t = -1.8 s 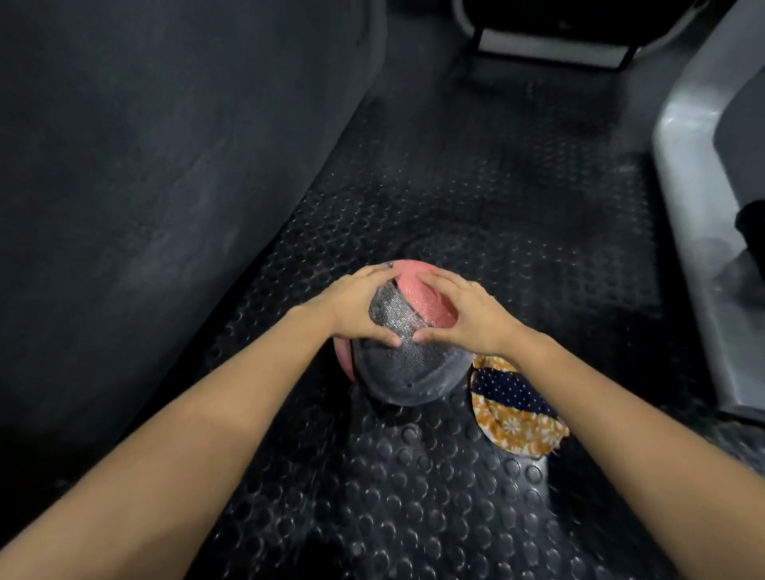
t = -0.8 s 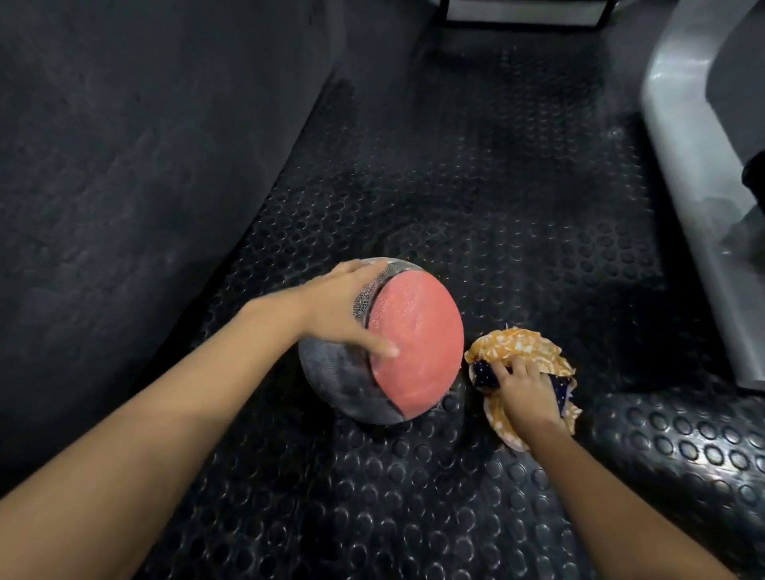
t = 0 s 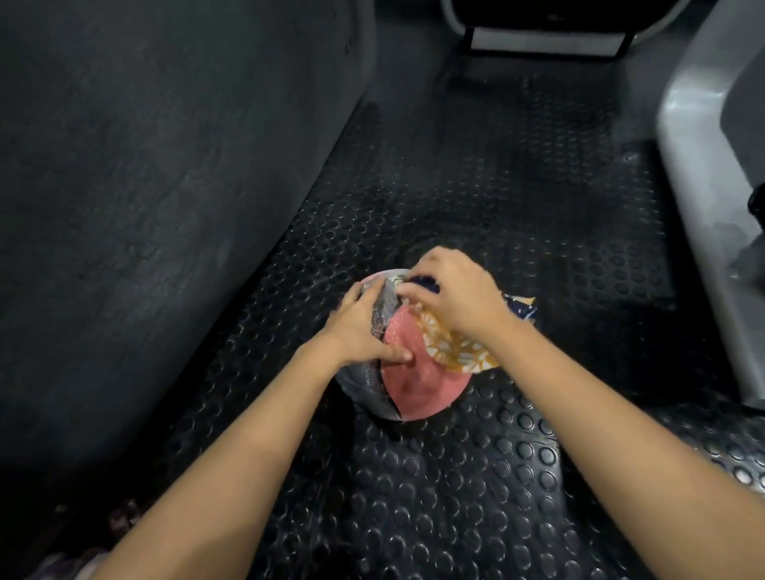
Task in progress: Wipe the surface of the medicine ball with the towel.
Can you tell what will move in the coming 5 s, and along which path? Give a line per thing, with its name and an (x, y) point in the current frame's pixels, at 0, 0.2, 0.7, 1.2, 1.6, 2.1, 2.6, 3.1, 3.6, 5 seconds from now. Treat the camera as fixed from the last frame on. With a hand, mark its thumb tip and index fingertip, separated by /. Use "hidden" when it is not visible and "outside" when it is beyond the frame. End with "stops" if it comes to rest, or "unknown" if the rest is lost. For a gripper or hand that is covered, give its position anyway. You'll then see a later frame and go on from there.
red and black medicine ball: (402, 346) (404, 346) (406, 353) (403, 359) (404, 363) (401, 365) (404, 363) (403, 366) (405, 366) (404, 355)
yellow floral and navy towel: (469, 331) (461, 346) (463, 336) (464, 353) (465, 343) (458, 356) (457, 341) (452, 351) (466, 352) (478, 371)
left hand: (410, 359)/(380, 273) (410, 360)/(371, 276) (413, 376)/(373, 286) (410, 396)/(369, 296) (411, 402)/(370, 301) (409, 402)/(355, 304) (415, 399)/(363, 298) (418, 402)/(365, 303) (423, 406)/(366, 305) (406, 389)/(387, 289)
right hand: (396, 283)/(402, 275) (408, 304)/(396, 293) (417, 283)/(406, 278) (411, 299)/(397, 292) (415, 284)/(401, 285) (399, 298)/(384, 297) (403, 289)/(394, 284) (392, 299)/(381, 296) (408, 297)/(396, 296) (435, 299)/(429, 280)

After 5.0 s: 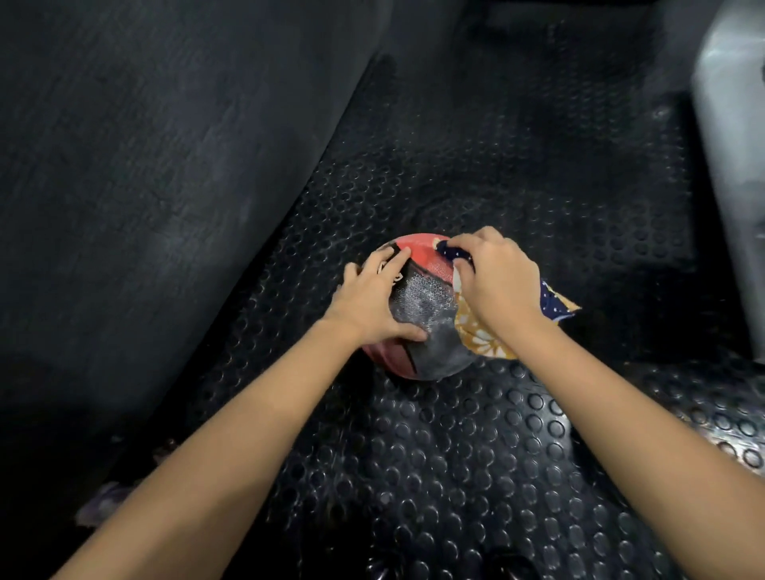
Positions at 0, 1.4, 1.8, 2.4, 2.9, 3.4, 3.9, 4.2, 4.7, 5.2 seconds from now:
yellow floral and navy towel: (501, 313) (487, 313) (486, 316) (484, 316) (491, 314) (496, 320) (516, 327) (515, 319) (503, 313) (482, 316)
left hand: (426, 339)/(408, 243) (428, 325)/(398, 237) (427, 321)/(394, 237) (433, 328)/(392, 239) (432, 326)/(390, 238) (436, 327)/(391, 238) (432, 330)/(389, 238) (431, 329)/(391, 238) (438, 335)/(401, 237) (426, 313)/(396, 244)
right hand: (456, 252)/(450, 234) (446, 259)/(435, 242) (439, 255)/(437, 241) (424, 283)/(416, 266) (434, 285)/(430, 267) (443, 309)/(441, 271) (446, 319)/(437, 297) (449, 318)/(436, 302) (458, 251)/(449, 247) (464, 255)/(464, 241)

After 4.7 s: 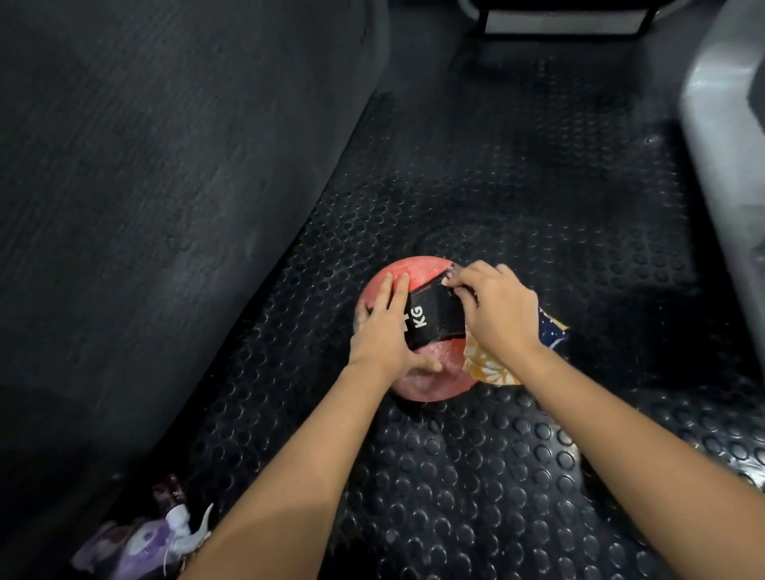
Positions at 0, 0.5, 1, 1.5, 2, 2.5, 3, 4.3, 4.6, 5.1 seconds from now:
red and black medicine ball: (426, 329) (424, 339) (423, 345) (422, 347) (421, 348) (424, 347) (422, 348) (414, 368) stops
yellow floral and navy towel: (504, 342) (483, 346) (482, 359) (484, 354) (495, 368) (484, 363) (486, 361) (485, 367) (491, 380) (485, 362)
left hand: (441, 365)/(402, 268) (428, 343)/(397, 275) (428, 369)/(388, 280) (429, 371)/(388, 284) (427, 370)/(386, 285) (428, 369)/(389, 284) (427, 372)/(389, 284) (416, 383)/(400, 301) stops
right hand: (458, 281)/(449, 277) (463, 286)/(463, 271) (439, 300)/(429, 283) (427, 305)/(417, 292) (428, 346)/(411, 330) (443, 306)/(432, 292) (431, 321)/(421, 309) (444, 302)/(432, 294) (437, 328)/(424, 320) (445, 295)/(430, 289)

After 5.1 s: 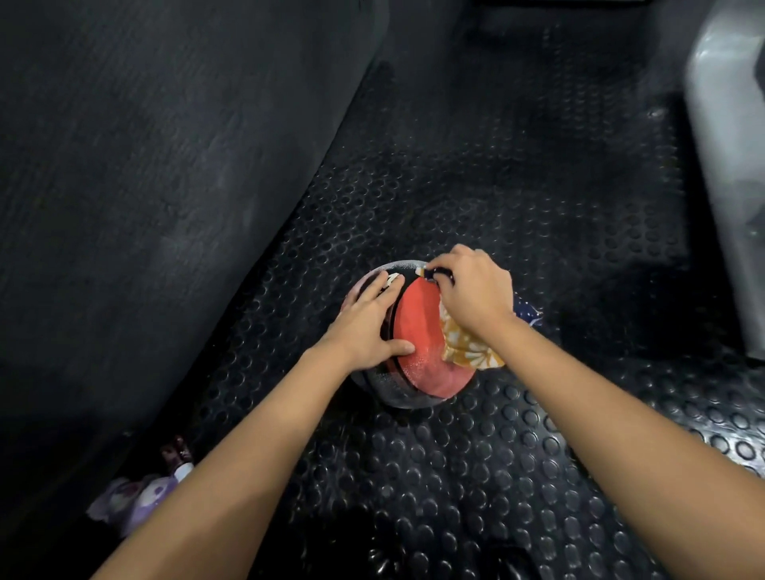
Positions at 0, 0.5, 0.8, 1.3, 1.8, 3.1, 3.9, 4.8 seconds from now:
red and black medicine ball: (411, 334) (410, 335) (410, 336) (412, 332) (400, 335) (399, 347) (404, 343) (398, 337)
yellow floral and navy towel: (477, 329) (477, 347) (480, 340) (477, 333) (470, 384) (470, 340) (473, 367) (467, 379)
left hand: (415, 346)/(398, 269) (411, 348)/(397, 270) (413, 348)/(398, 270) (416, 340)/(399, 265) (420, 345)/(392, 265) (415, 378)/(395, 285) (423, 370)/(401, 277) (418, 347)/(376, 270)
right hand: (439, 265)/(426, 259) (429, 286)/(415, 276) (430, 280)/(418, 273) (450, 268)/(440, 262) (438, 317)/(432, 308) (447, 276)/(434, 271) (432, 296)/(418, 289) (428, 311)/(415, 301)

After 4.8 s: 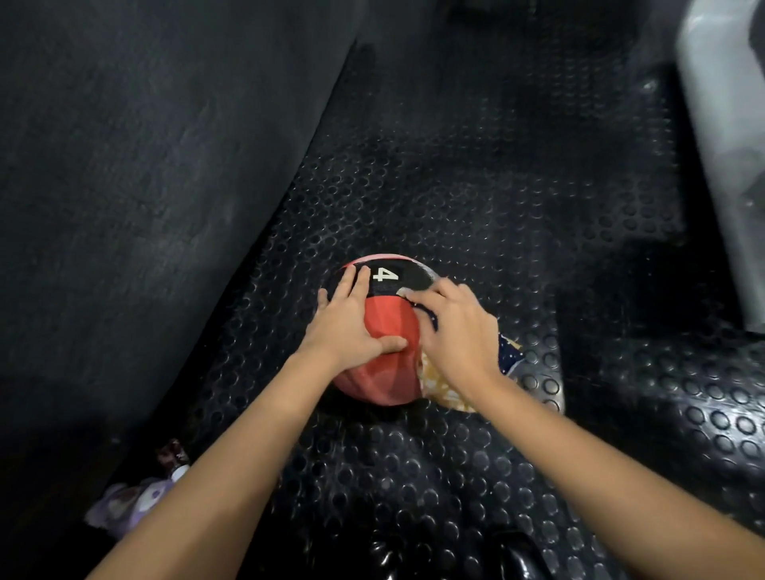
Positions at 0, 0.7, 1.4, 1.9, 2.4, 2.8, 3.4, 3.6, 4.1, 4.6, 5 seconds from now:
red and black medicine ball: (387, 329) (364, 321) (367, 334) (370, 321) (368, 327) (372, 330) (385, 330) (394, 329) (398, 327) (394, 328) (392, 329)
yellow floral and navy towel: (459, 368) (446, 366) (452, 357) (458, 350) (443, 351) (447, 346) (464, 381) (480, 370) (466, 351) (468, 365) (466, 361)
left hand: (408, 338)/(362, 260) (370, 322)/(347, 255) (401, 368)/(391, 278) (379, 321)/(374, 261) (383, 348)/(385, 270) (387, 359)/(374, 269) (377, 357)/(412, 280) (385, 350)/(423, 298) (425, 330)/(388, 261) (411, 350)/(400, 265) (411, 354)/(397, 270)
right hand: (417, 300)/(403, 290) (439, 304)/(433, 293) (435, 283)/(428, 272) (464, 286)/(461, 274) (428, 284)/(419, 274) (433, 277)/(421, 269) (449, 305)/(439, 295) (484, 301)/(481, 289) (456, 285)/(453, 273) (437, 304)/(430, 291) (437, 293)/(427, 286)

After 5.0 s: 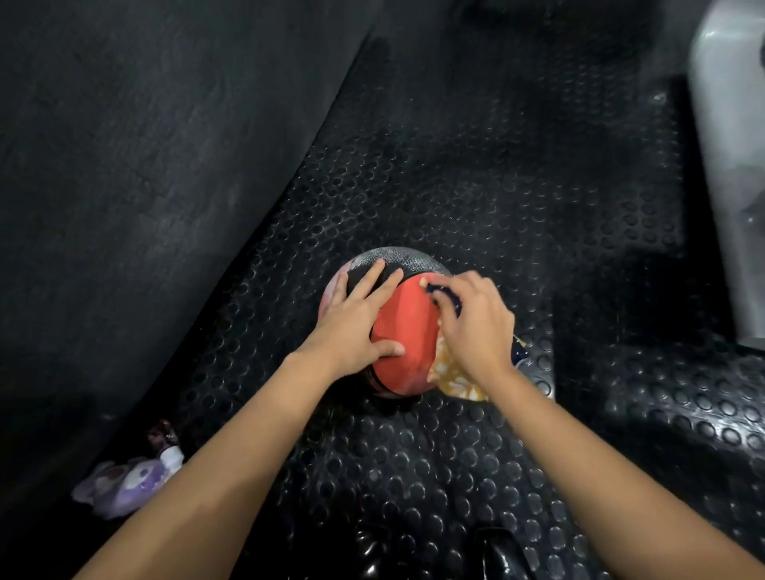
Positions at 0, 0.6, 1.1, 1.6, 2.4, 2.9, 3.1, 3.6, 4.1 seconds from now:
red and black medicine ball: (390, 322) (391, 321) (390, 320) (386, 320) (381, 310) (385, 298) stops
yellow floral and navy towel: (461, 358) (463, 349) (461, 350) (459, 373) (450, 346) (452, 350) (436, 351) (432, 358) (416, 386)
left hand: (407, 347)/(399, 263) (410, 346)/(400, 262) (411, 345)/(398, 258) (401, 341)/(382, 259) (389, 345)/(375, 252) (391, 323)/(382, 235) (390, 321)/(378, 234) (391, 329)/(371, 243) (390, 327)/(369, 241)
right hand: (437, 288)/(428, 280) (427, 280)/(419, 276) (458, 279)/(447, 271) (443, 305)/(435, 291) (445, 277)/(435, 267) (441, 283)/(430, 270) (436, 283)/(428, 269) (445, 298)/(439, 287) (424, 324)/(418, 314)

